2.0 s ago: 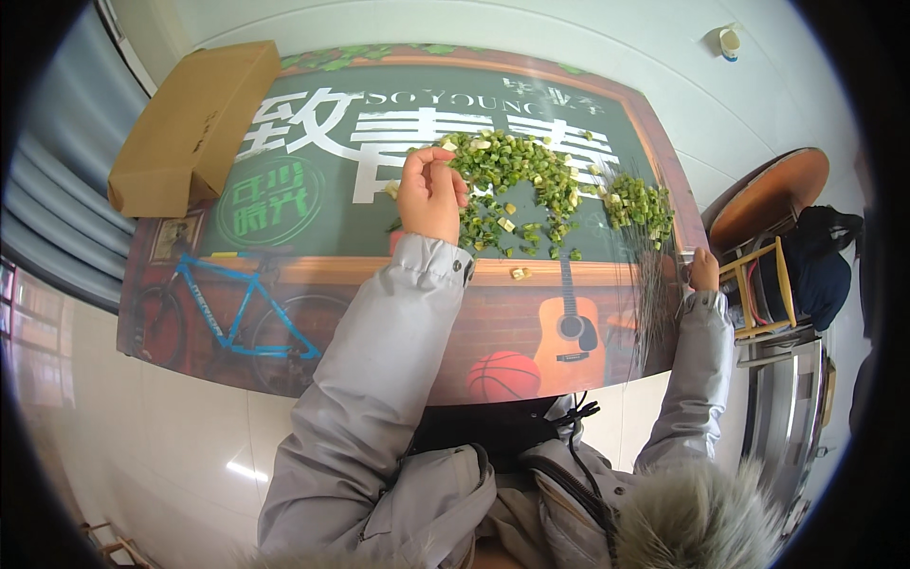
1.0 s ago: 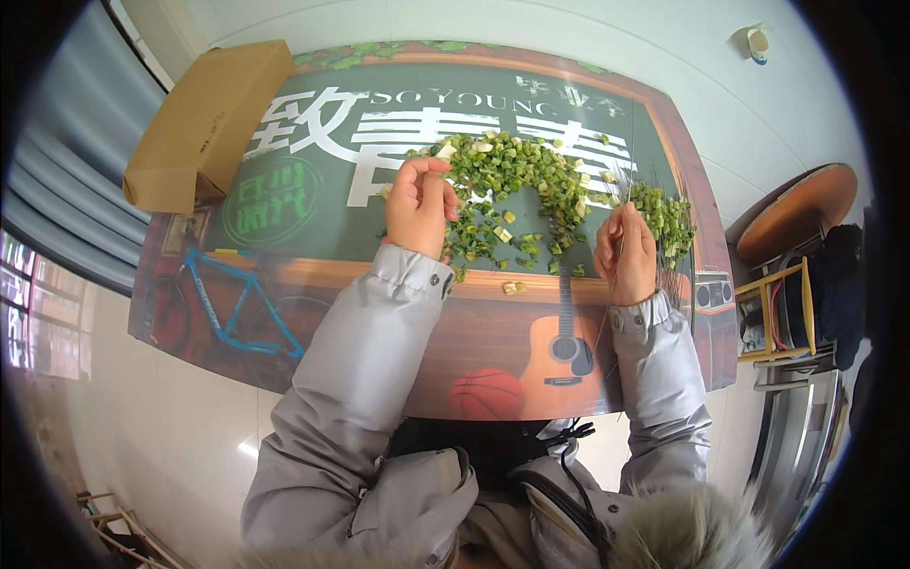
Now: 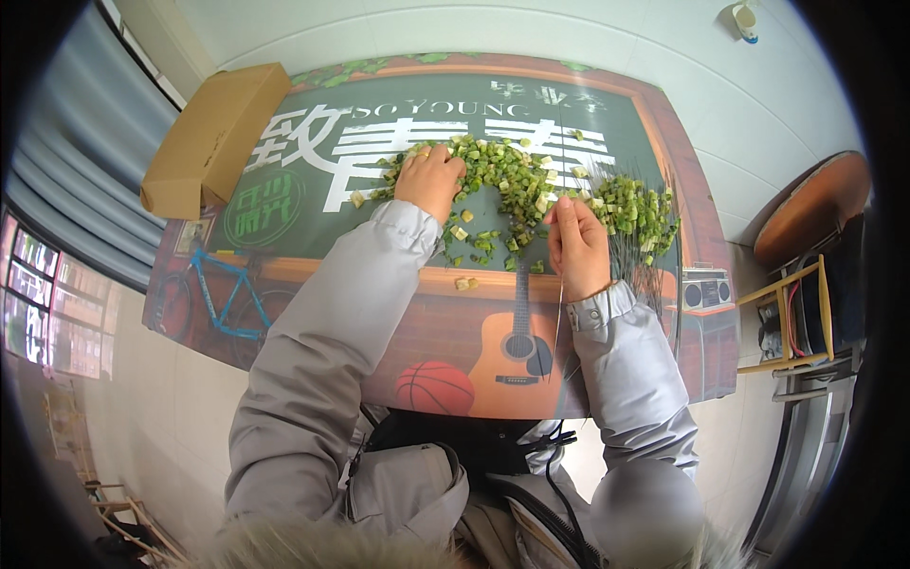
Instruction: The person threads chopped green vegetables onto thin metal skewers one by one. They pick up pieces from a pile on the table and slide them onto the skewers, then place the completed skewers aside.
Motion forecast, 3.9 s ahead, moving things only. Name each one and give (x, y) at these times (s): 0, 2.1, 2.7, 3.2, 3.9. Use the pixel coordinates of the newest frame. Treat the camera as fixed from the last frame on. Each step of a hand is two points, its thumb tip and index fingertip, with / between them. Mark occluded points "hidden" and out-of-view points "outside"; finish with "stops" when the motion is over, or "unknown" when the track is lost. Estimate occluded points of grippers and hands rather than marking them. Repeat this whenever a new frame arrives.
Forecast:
thin metal skewer: (563, 202) (478, 270) stops
pale green vegetable piece: hidden (452, 228) (475, 245) (464, 254) (467, 253)
left hand: (453, 187)/(458, 175) (438, 229)/(448, 217) (464, 248)/(473, 238) (419, 196)/(426, 192) (406, 190)/(411, 184)
right hand: (566, 201)/(550, 225) (487, 283)/(479, 282) stops

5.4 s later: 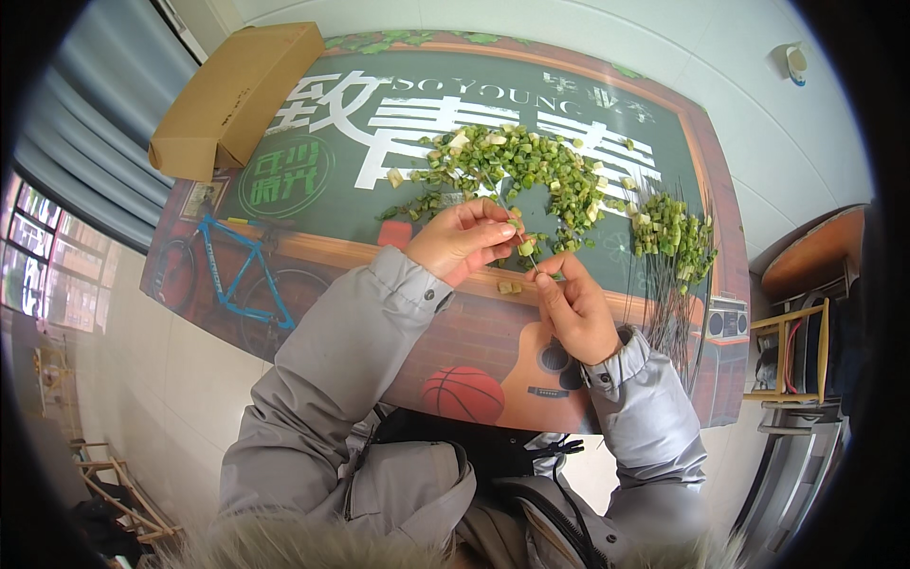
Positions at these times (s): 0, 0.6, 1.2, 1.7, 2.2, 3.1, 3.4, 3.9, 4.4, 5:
thin metal skewer: (540, 273) (540, 274) (541, 273) (563, 253) (559, 253) (558, 253) (542, 268) (535, 275) stops
pale green vegetable piece: (526, 249) (529, 253) (530, 254) (560, 234) (554, 232) (552, 233) (531, 248) (525, 259) stops
green vegetable piece: (512, 225) (517, 232) (520, 237) hidden hidden hidden (526, 238) (517, 248) stops
green vegetable piece: hidden hidden hidden hidden hidden hidden (467, 161) (463, 169) (472, 176) (478, 180)
left hand: (502, 227)/(503, 221) (507, 231)/(507, 227) (508, 238)/(508, 231) (502, 189)/(502, 181) (506, 158)/(503, 151) (499, 150)/(499, 139) (456, 161)/(461, 154) (450, 161)/(469, 171) (458, 166)/(466, 179) (468, 173)/(478, 180)
right hand: (542, 278)/(534, 280) (542, 281)/(536, 280) (542, 280)/(535, 280) (563, 258)/(557, 261) (561, 255)/(555, 259) (558, 256)/(551, 260) (545, 272)/(537, 276) (539, 280)/(531, 284) stops

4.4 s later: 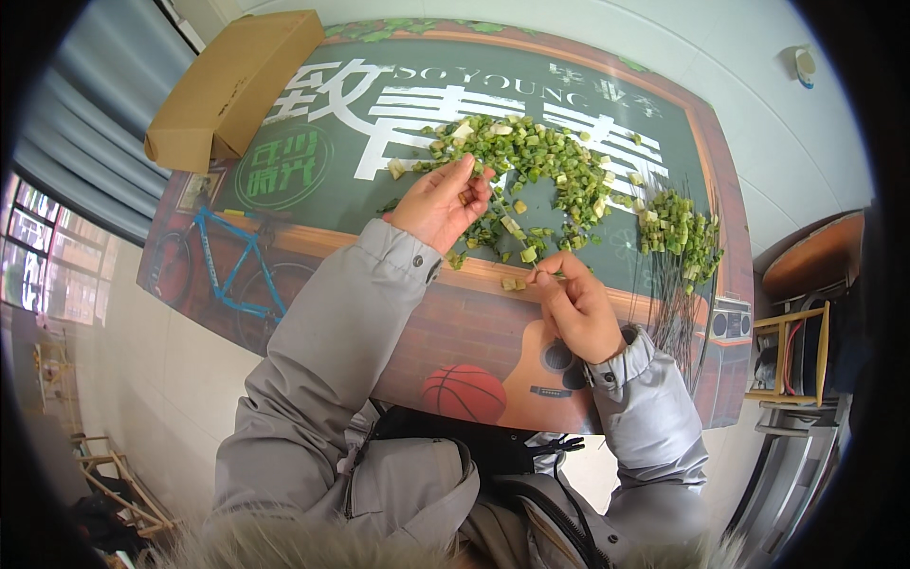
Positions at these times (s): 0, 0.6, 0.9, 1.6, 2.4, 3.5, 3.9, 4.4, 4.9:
thin metal skewer: (539, 273) (539, 272) (545, 267) (551, 263) hidden (561, 255) (567, 249) (567, 246) (562, 256)
pale green vegetable piece: (529, 256) (530, 255) (537, 249) (544, 247) hidden (556, 243) (563, 235) (564, 233) (557, 244)
green vegetable piece: (522, 245) (523, 244) (531, 237) hidden hidden (552, 233) stops
green vegetable piece: (476, 168) (482, 172) (516, 204) (539, 232) hidden (549, 225) stops
green vegetable piece: hidden hidden hidden (521, 199) (519, 197) (545, 210) stops
left hand: (462, 157)/(470, 170) (472, 165)/(483, 172) (510, 198)/(518, 206) (535, 239)/(538, 206) (521, 208)/(527, 192) (500, 174)/(507, 175) (500, 151)/(510, 147) (505, 147)/(509, 141) (472, 164)/(484, 154)

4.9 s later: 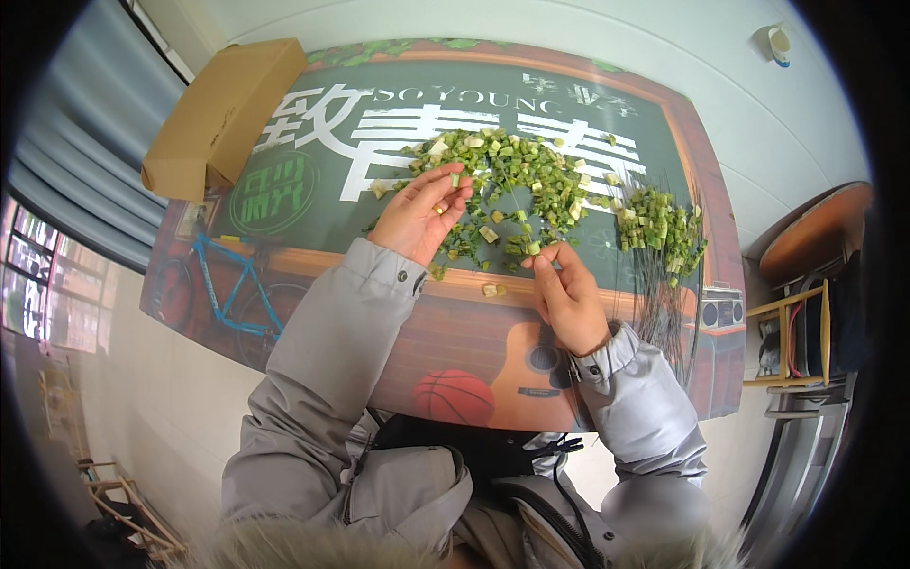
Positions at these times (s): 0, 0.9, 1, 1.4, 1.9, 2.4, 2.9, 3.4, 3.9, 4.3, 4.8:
thin metal skewer: (539, 260) (522, 277) (522, 277) (524, 275) (527, 269) (523, 270) (540, 258) (634, 246) hidden hidden hidden
pale green vegetable piece: (533, 249) (514, 268) (514, 268) (517, 266) (520, 260) (516, 256) (534, 240) hidden hidden hidden hidden
green vegetable piece: (528, 239) (508, 257) (508, 257) (512, 255) (514, 250) (510, 247) hidden hidden hidden hidden hidden
green vegetable piece: (525, 230) (504, 249) (504, 249) (508, 247) (510, 242) (506, 239) hidden hidden hidden hidden hidden
green vegetable piece: (520, 216) (496, 238) (496, 238) (501, 237) (506, 236) (502, 232) hidden hidden hidden hidden hidden
green vegetable piece: (458, 179) (464, 185) (465, 185) (487, 213) (500, 225) (496, 223) hidden hidden hidden hidden hidden
left hand: (447, 180)/(459, 169) (450, 181)/(461, 179) (452, 182)/(462, 179) (473, 204)/(474, 181) (486, 212)/(489, 189) (480, 204)/(483, 183) (444, 174)/(459, 189) (448, 167)/(449, 174) (450, 168)/(450, 176) unknown
right hand: (539, 261)/(532, 269) (522, 280)/(517, 286) (523, 281)/(518, 286) (528, 275)/(522, 283) (529, 272)/(523, 281) (526, 275)/(523, 279) (541, 255)/(539, 262) (638, 241)/(632, 246) (712, 269)/(716, 279) (694, 258)/(697, 254) (710, 271)/(723, 273)

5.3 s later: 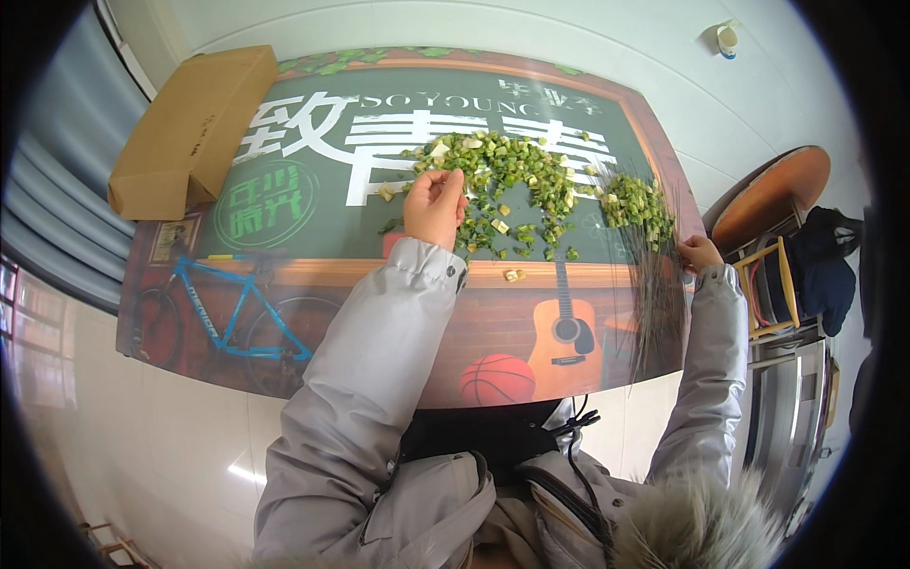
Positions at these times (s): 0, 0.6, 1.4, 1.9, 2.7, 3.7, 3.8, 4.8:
thin metal skewer: (682, 249) (713, 230) (591, 214) (570, 238) (545, 254) (554, 243) (554, 243) (573, 230)
pale green vegetable piece: hidden hidden hidden (495, 175) (467, 161) (536, 212) (538, 214) hidden
left hand: (459, 171)/(456, 178) (459, 171)/(455, 177) (496, 195)/(487, 188) (489, 179)/(492, 173) (458, 163)/(468, 155) (527, 216)/(533, 212) (528, 218)/(534, 214) (509, 192)/(507, 181)
right hand: (675, 240)/(680, 251) (711, 227)/(707, 222) (594, 204)/(581, 218) (570, 228)/(568, 240) (546, 257)/(555, 269) (557, 244)/(559, 259) (557, 243)/(558, 258) (572, 218)/(570, 234)

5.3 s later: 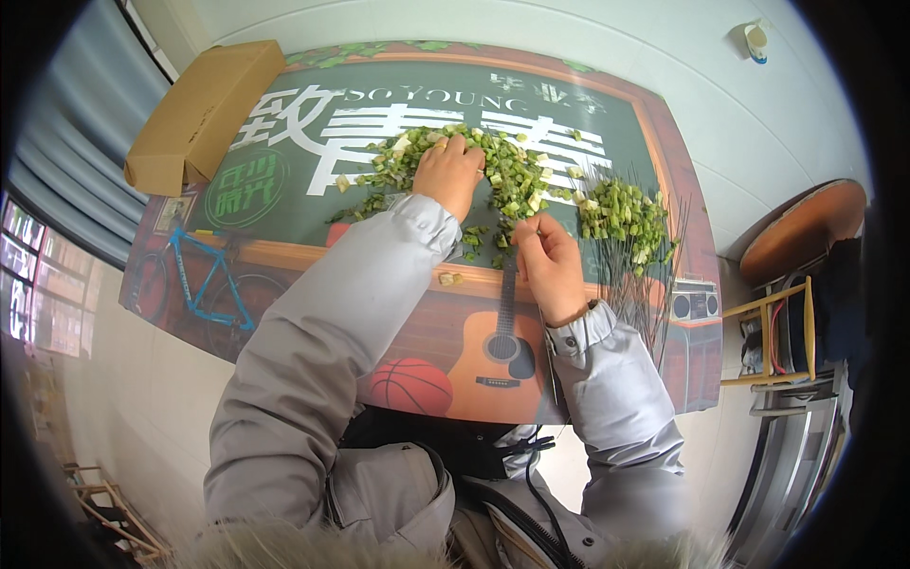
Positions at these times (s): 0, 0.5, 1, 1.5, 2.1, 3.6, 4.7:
thin metal skewer: (522, 235) (486, 261) (488, 269) (495, 264) (498, 261) (520, 245) (490, 266)
pale green vegetable piece: hidden (474, 248) (476, 256) (483, 249) (489, 247) (513, 228) (479, 252)
pale green vegetable piece: hidden (423, 164) (427, 172) (463, 205) (479, 224) (509, 210) (473, 239)
green vegetable piece: hidden hidden hidden hidden hidden (450, 152) (435, 170)
left hand: (477, 173)/(479, 162) (409, 167)/(426, 165) (415, 174)/(426, 169) (452, 212)/(459, 201) (468, 231)/(472, 221) (450, 159)/(448, 152) (421, 176)/(430, 168)
right hand: (521, 224)/(518, 242) (490, 266)/(487, 276) (491, 274)/(486, 281) (496, 269)/(489, 273) (501, 261)/(495, 267) (519, 239)/(512, 251) (492, 275)/(488, 280)

